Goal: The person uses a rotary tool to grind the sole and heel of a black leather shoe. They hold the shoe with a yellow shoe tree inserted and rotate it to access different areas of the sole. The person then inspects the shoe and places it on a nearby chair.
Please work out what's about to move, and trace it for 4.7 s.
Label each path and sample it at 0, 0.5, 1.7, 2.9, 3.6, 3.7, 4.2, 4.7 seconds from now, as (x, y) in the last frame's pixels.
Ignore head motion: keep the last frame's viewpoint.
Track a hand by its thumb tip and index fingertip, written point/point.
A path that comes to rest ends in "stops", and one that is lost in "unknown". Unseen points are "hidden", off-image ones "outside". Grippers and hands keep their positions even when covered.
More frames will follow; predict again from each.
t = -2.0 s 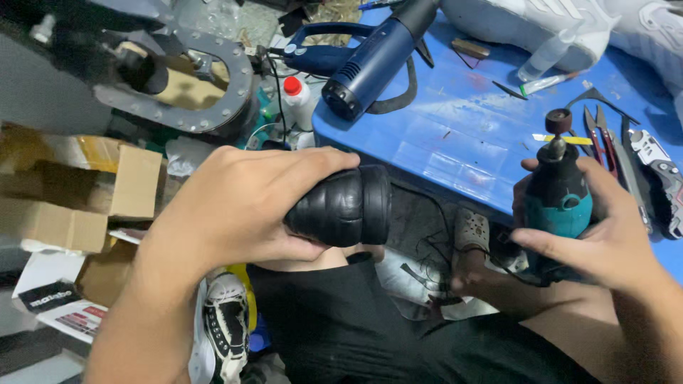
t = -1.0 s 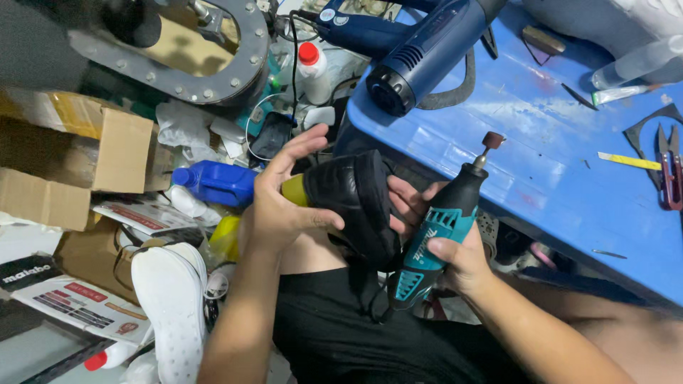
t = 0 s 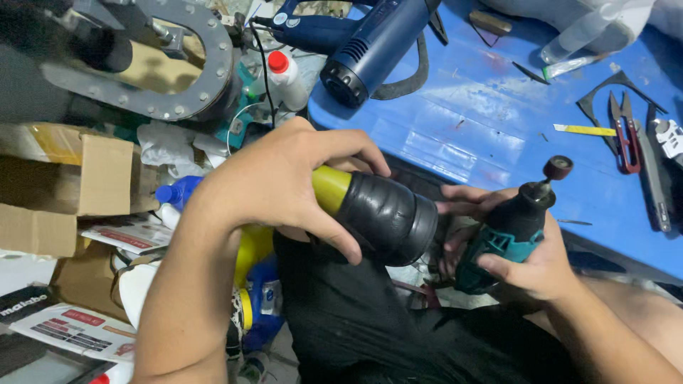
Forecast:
black leather shoe with yellow shoe tree: (371, 213) (384, 203) (352, 229) stops
teal and black rotary tool: (507, 235) (478, 229) (470, 259) (456, 271) (452, 279) (456, 272) stops
left hand: (352, 258)/(375, 174) (383, 220)/(369, 148) (326, 190)/(315, 195) (329, 191)/(318, 196) (328, 189)/(318, 195) stops
right hand: (482, 260)/(482, 205) (457, 250)/(461, 197) (461, 287)/(457, 237) (445, 302)/(431, 247) (443, 307)/(429, 252) (445, 302)/(433, 248) (443, 300)/(433, 246) (445, 298)/(437, 244)

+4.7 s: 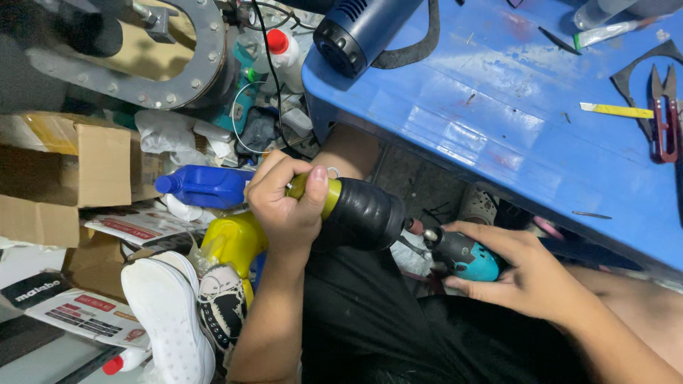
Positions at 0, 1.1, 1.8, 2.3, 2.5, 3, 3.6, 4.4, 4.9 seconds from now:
black leather shoe with yellow shoe tree: (353, 213) (364, 204) stops
teal and black rotary tool: (466, 258) (476, 243) (471, 246) (469, 251) (466, 254) (474, 241) (474, 245) (469, 249) (470, 250)
left hand: (324, 167)/(313, 173) (340, 147)/(325, 166) stops
right hand: (452, 289)/(445, 230) (463, 271)/(457, 212) (459, 276)/(453, 218) (454, 279)/(447, 222) (452, 283)/(445, 223) (462, 270)/(454, 215) (459, 274)/(451, 217) stops

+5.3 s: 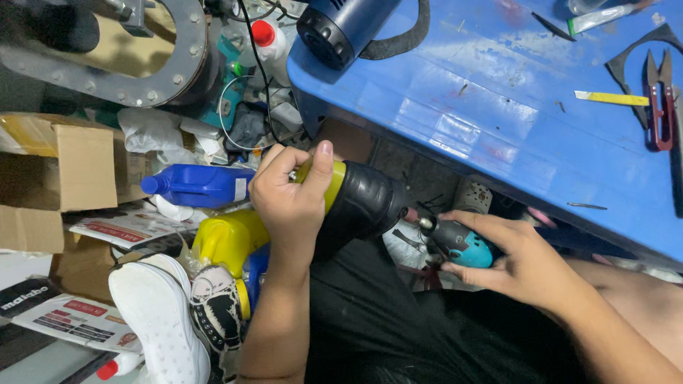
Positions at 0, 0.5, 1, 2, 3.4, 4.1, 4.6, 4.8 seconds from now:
black leather shoe with yellow shoe tree: (354, 202) (353, 204) (352, 204) (374, 166) (384, 169) stops
teal and black rotary tool: (463, 245) (467, 238) (463, 248) (535, 202) (507, 203) (490, 215) (477, 229) (510, 203)
left hand: (328, 146)/(313, 167) (326, 146)/(312, 166) (324, 146)/(312, 166) (371, 103)/(346, 112) (379, 108)/(353, 116) stops
right hand: (448, 276)/(443, 217) (451, 269)/(445, 212) (449, 278)/(441, 222) (514, 231)/(521, 169) (485, 233)/(486, 169) (479, 246)/(473, 182) (472, 258)/(462, 195) (490, 233)/(492, 173)

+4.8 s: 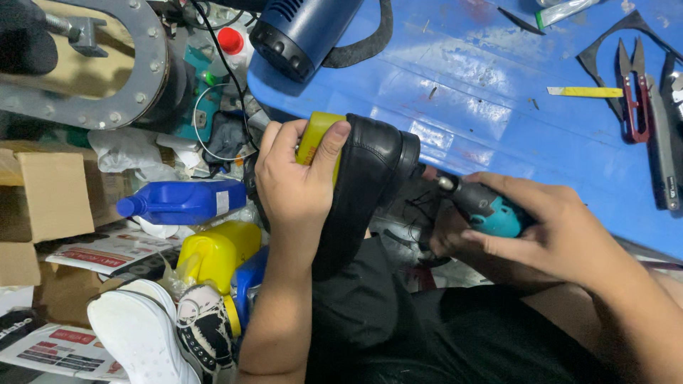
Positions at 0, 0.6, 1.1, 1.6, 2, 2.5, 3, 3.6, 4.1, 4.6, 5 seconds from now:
black leather shoe with yellow shoe tree: (355, 186) (352, 186) (352, 185) (351, 185) (349, 186) (350, 186) (350, 186) (349, 186) (350, 185) (351, 197) (383, 217)
teal and black rotary tool: (489, 210) (487, 202) (482, 210) (477, 216) (488, 203) (479, 216) (479, 215) (466, 226) (459, 234) (542, 201) (500, 222)
left hand: (343, 125)/(321, 134) (342, 124)/(322, 129) (343, 125)/(323, 130) (342, 126)/(322, 131) (342, 125)/(321, 130) (344, 124)/(322, 129) (343, 127)/(321, 131) (342, 127)/(318, 133) (340, 125)/(318, 132) (336, 129)/(327, 139) (357, 175)/(329, 167)
right hand: (470, 243)/(470, 180) (470, 235)/(469, 171) (468, 241)/(462, 180) (460, 248)/(453, 185) (467, 237)/(472, 173) (459, 248)/(456, 187) (459, 248)/(455, 184) (453, 260)/(444, 193) (449, 268)/(437, 204) (499, 231)/(518, 174) (452, 260)/(479, 185)

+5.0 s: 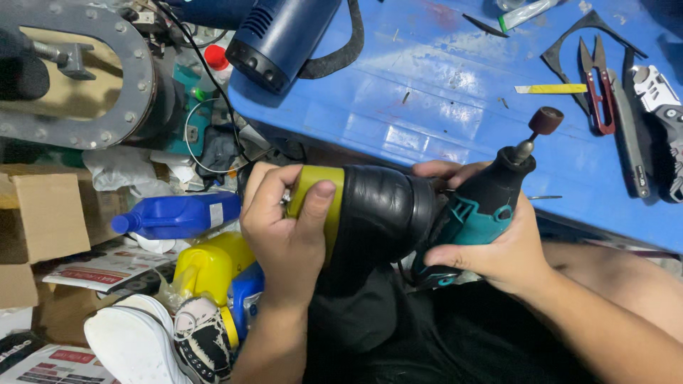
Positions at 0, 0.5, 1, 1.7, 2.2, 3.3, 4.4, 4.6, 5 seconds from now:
black leather shoe with yellow shoe tree: (363, 219) (371, 240) (374, 242) (344, 249) (349, 242) (347, 236) (350, 181) stops
teal and black rotary tool: (475, 219) (478, 230) (485, 222) (477, 240) (480, 251) (472, 251) (484, 217) (484, 219) (473, 227)
left hand: (334, 180)/(309, 174) (349, 231)/(309, 208) (353, 257)/(275, 208) (329, 259)/(292, 214) (326, 245)/(300, 203) (317, 240)/(297, 200) (344, 113)/(333, 127) (343, 110)/(331, 126) (343, 113)/(328, 124)
right hand: (431, 258)/(454, 184) (432, 267)/(452, 198) (445, 254)/(460, 193) (448, 272)/(450, 218) (457, 279)/(454, 234) (454, 283)/(443, 236) (468, 240)/(479, 191) (470, 242)/(473, 195) (462, 251)/(457, 203)

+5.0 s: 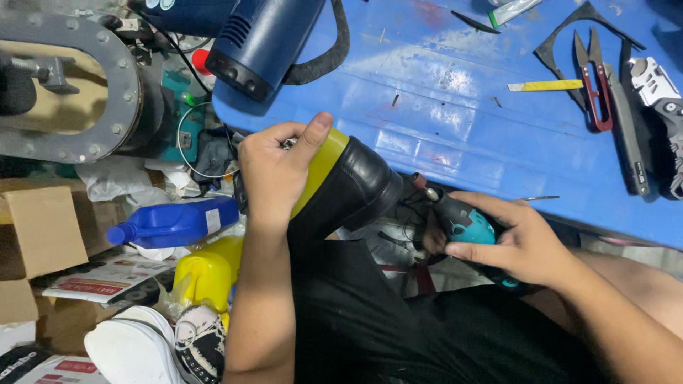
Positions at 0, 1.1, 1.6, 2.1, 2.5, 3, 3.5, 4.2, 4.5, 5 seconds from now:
black leather shoe with yellow shoe tree: (337, 187) (336, 185) (337, 185) (339, 185) (338, 185) (338, 185) (338, 186) (337, 185) (329, 179) (329, 202)
teal and black rotary tool: (467, 227) (460, 226) (458, 232) (459, 233) (455, 237) (460, 232) (450, 243) (465, 241) (525, 216) (502, 236)
left hand: (327, 118)/(315, 129) (326, 117)/(318, 128) (325, 117)/(317, 130) (325, 118)/(318, 131) (325, 119)/(318, 133) (325, 119)/(318, 133) (324, 118)/(318, 133) (322, 116)/(316, 133) (286, 92)/(307, 125) (262, 101)/(306, 142)
right hand: (456, 252)/(451, 203) (449, 257)/(441, 207) (447, 262)/(437, 211) (445, 262)/(438, 211) (443, 266)/(435, 214) (446, 263)/(438, 210) (437, 271)/(431, 217) (452, 269)/(448, 211) (495, 227)/(506, 180) (475, 255)/(483, 198)

